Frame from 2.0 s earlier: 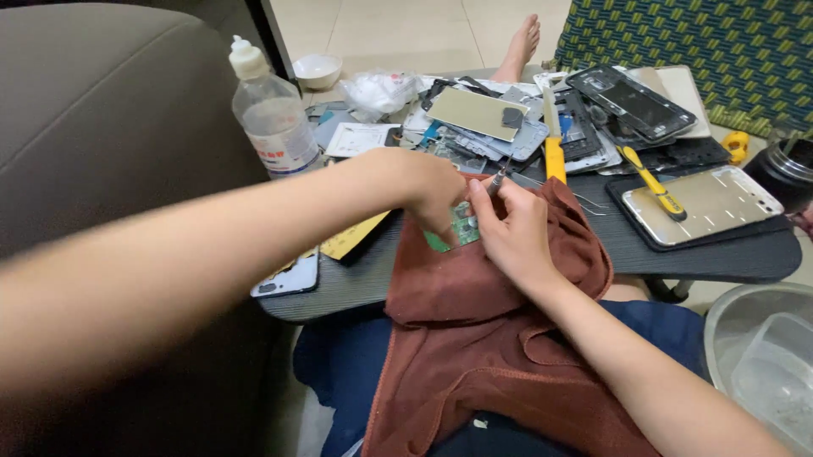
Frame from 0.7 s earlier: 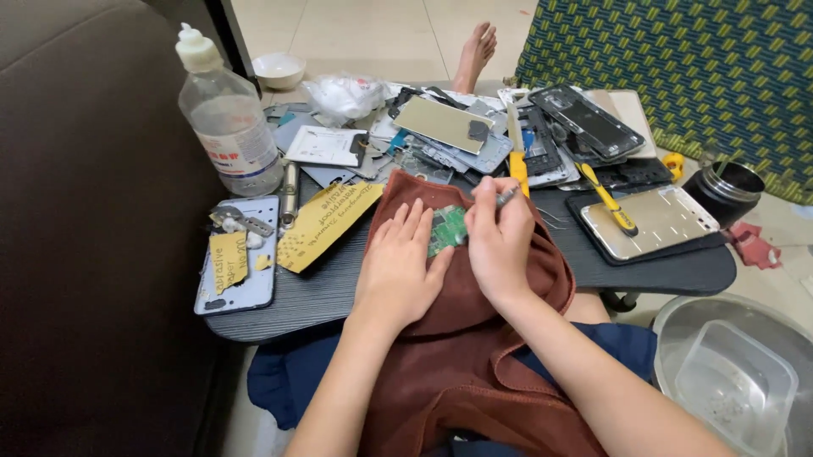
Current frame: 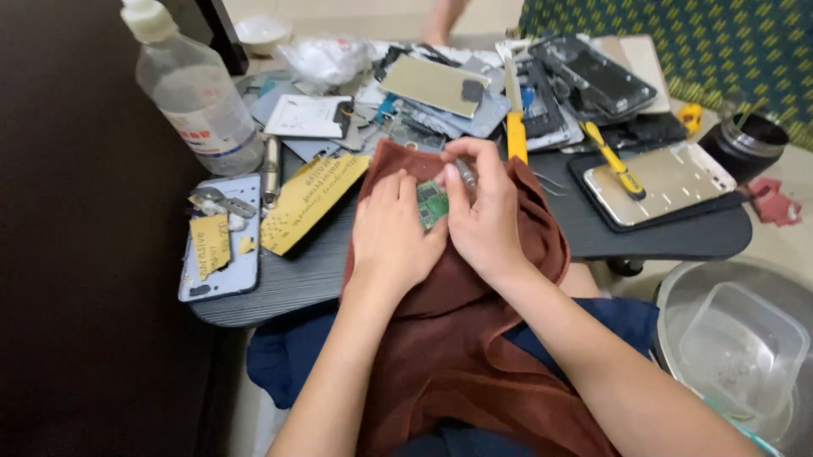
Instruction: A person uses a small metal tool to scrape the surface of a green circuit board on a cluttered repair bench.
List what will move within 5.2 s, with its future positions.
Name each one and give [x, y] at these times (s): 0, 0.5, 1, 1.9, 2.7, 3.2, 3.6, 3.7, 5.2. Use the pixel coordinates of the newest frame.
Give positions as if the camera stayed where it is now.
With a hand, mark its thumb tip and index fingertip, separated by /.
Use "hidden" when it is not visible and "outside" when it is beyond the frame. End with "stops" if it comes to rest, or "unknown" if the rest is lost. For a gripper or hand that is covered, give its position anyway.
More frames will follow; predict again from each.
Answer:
green circuit board: [429, 204] [430, 210] [432, 215] hidden [434, 223] [433, 225] [434, 222] [433, 224] hidden
small gray metal scraping tool: [467, 175] [450, 179] [470, 166] [447, 185] [456, 178] [448, 183] [460, 176] [454, 182] [450, 180]
left hand: [447, 221]/[411, 181] [433, 230]/[425, 181] [446, 232]/[424, 187] stops
right hand: [451, 165]/[446, 152] [431, 169]/[426, 181] [452, 157]/[448, 182] [431, 179]/[437, 195] [439, 175]/[439, 187] [430, 182]/[428, 186] [447, 173]/[438, 180] [437, 180]/[433, 186] [431, 183]/[428, 185]

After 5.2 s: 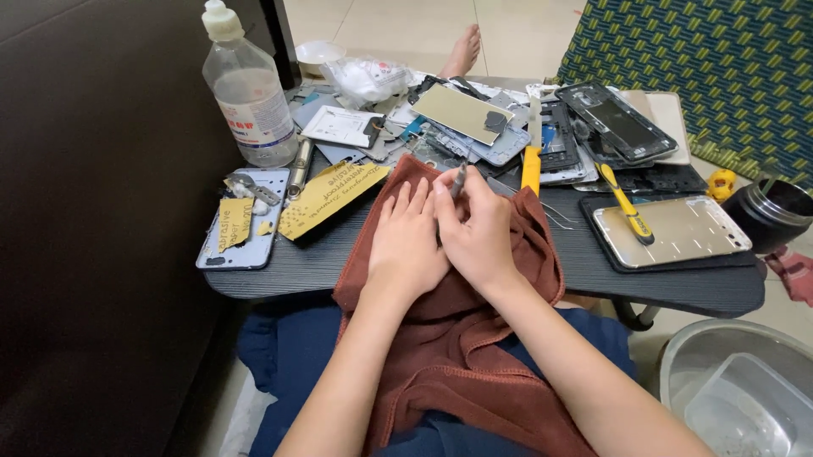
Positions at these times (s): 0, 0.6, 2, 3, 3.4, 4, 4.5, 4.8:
small gray metal scraping tool: [459, 183] [465, 184] [468, 183] [473, 189] [462, 190] [471, 189] [483, 190] [486, 193]
right hand: [440, 185]/[436, 186] [447, 186]/[444, 187] [456, 174]/[446, 186] [457, 172]/[443, 187] [443, 178]/[435, 196] [456, 170]/[446, 192] [470, 171]/[463, 179] [466, 177]/[459, 182]

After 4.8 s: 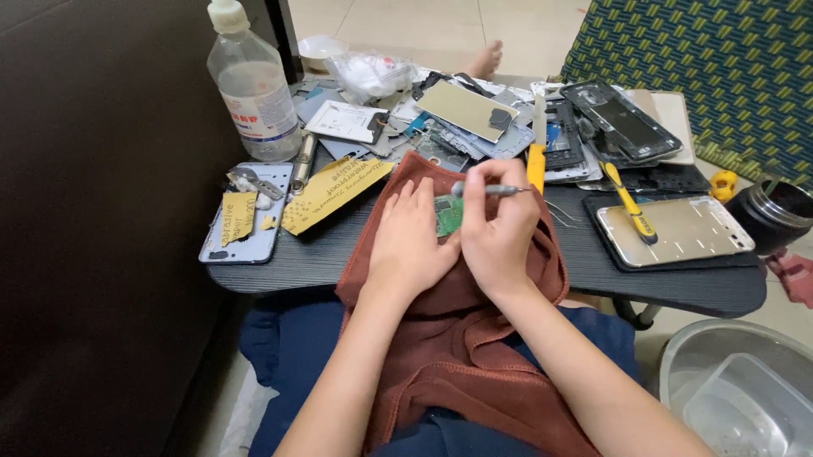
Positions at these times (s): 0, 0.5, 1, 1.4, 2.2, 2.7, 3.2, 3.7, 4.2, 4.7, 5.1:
green circuit board: [445, 217] [443, 219] [448, 209] [430, 217] stops
small gray metal scraping tool: [490, 189] [474, 192] [424, 192] [390, 172] [395, 184] [411, 203] [405, 195] [392, 184] [377, 177] [399, 174] [404, 170]
left hand: [456, 236]/[425, 183] [451, 237]/[437, 195] [425, 192]/[437, 189] [411, 169]/[411, 185] [414, 175]/[415, 195] [442, 195]/[436, 198] [432, 194]/[426, 196] [418, 179]/[415, 186] [403, 178]/[399, 184] [417, 177]/[412, 192] [422, 173]/[414, 186]
right hand: [471, 173]/[463, 178] [452, 178]/[448, 185] [420, 196]/[419, 182] [411, 237]/[416, 182] [413, 235]/[420, 197] [420, 241]/[418, 182] [419, 241]/[424, 178] [414, 235]/[420, 191] [414, 236]/[420, 200] stops

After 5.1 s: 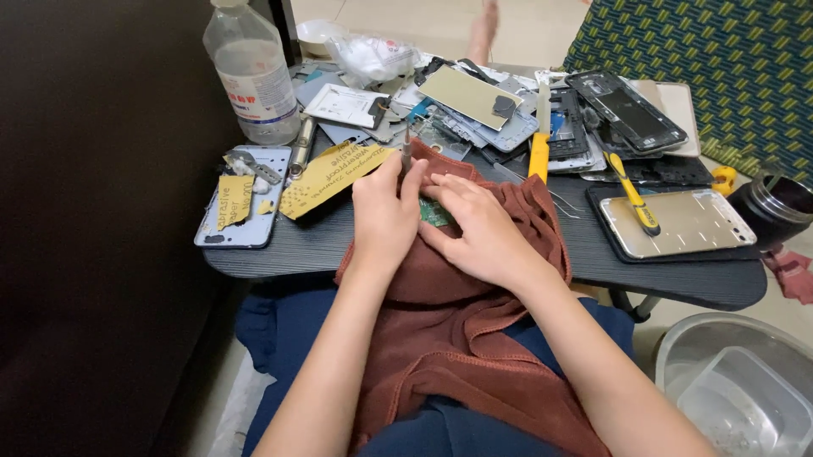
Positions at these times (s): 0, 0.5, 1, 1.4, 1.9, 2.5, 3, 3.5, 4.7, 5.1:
small gray metal scraping tool: [406, 159] [408, 158] [400, 162] [403, 163] [399, 162] [403, 161] [389, 160] [402, 160] [370, 157] [374, 154]
left hand: [425, 162]/[416, 175] [428, 166]/[425, 171] [423, 177]/[424, 177] [425, 180]/[427, 174] [425, 176]/[423, 164] [430, 180]/[427, 169] [413, 175]/[410, 162] [423, 182]/[419, 168] [384, 147]/[398, 166] [393, 146]/[402, 175]

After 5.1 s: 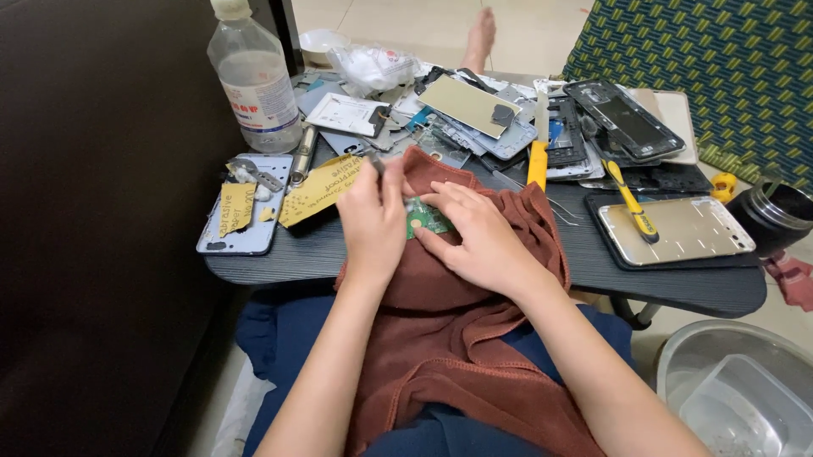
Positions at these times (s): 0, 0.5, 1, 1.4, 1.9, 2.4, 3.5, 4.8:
green circuit board: [426, 217] [427, 218] [427, 217] [427, 217] [427, 217] [430, 217] [437, 222] [440, 225]
small gray metal scraping tool: [377, 165] [385, 160] [382, 168] [387, 169] [381, 168] [389, 169] [412, 180] [403, 188]
left hand: [396, 158]/[405, 186] [399, 160]/[404, 196] [400, 163]/[400, 186] [409, 159]/[403, 180] [401, 159]/[397, 182] [407, 165]/[410, 183] [432, 182]/[430, 202] [426, 171]/[431, 202]

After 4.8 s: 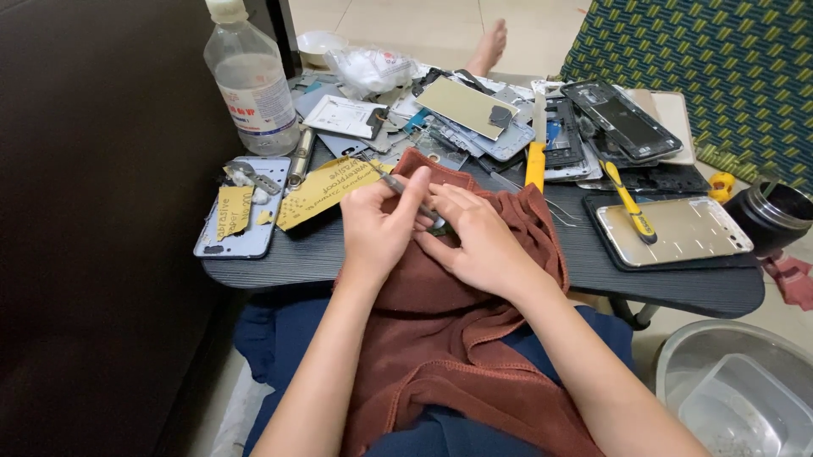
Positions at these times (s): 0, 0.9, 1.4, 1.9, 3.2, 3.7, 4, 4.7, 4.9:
green circuit board: [438, 227] [450, 219] [427, 217] [441, 224] [444, 216] stops
small gray metal scraping tool: [401, 190] [420, 202] [444, 207] [463, 202] [485, 199] [474, 212] [508, 193] [521, 196] [514, 199]
left hand: [424, 173]/[429, 204] [453, 193]/[450, 200] [467, 212]/[454, 196] [456, 239]/[440, 191] [456, 232]/[441, 194] [455, 234]/[441, 189] [471, 239]/[433, 197] [455, 227]/[449, 198] [459, 222]/[449, 212]
right hand: [413, 238]/[421, 213] [433, 230]/[433, 196] [458, 211]/[433, 196] [448, 199]/[445, 207] [469, 186]/[460, 190] [457, 195]/[447, 193] [494, 182]/[487, 175] [511, 180]/[506, 176] [501, 189]/[504, 180]

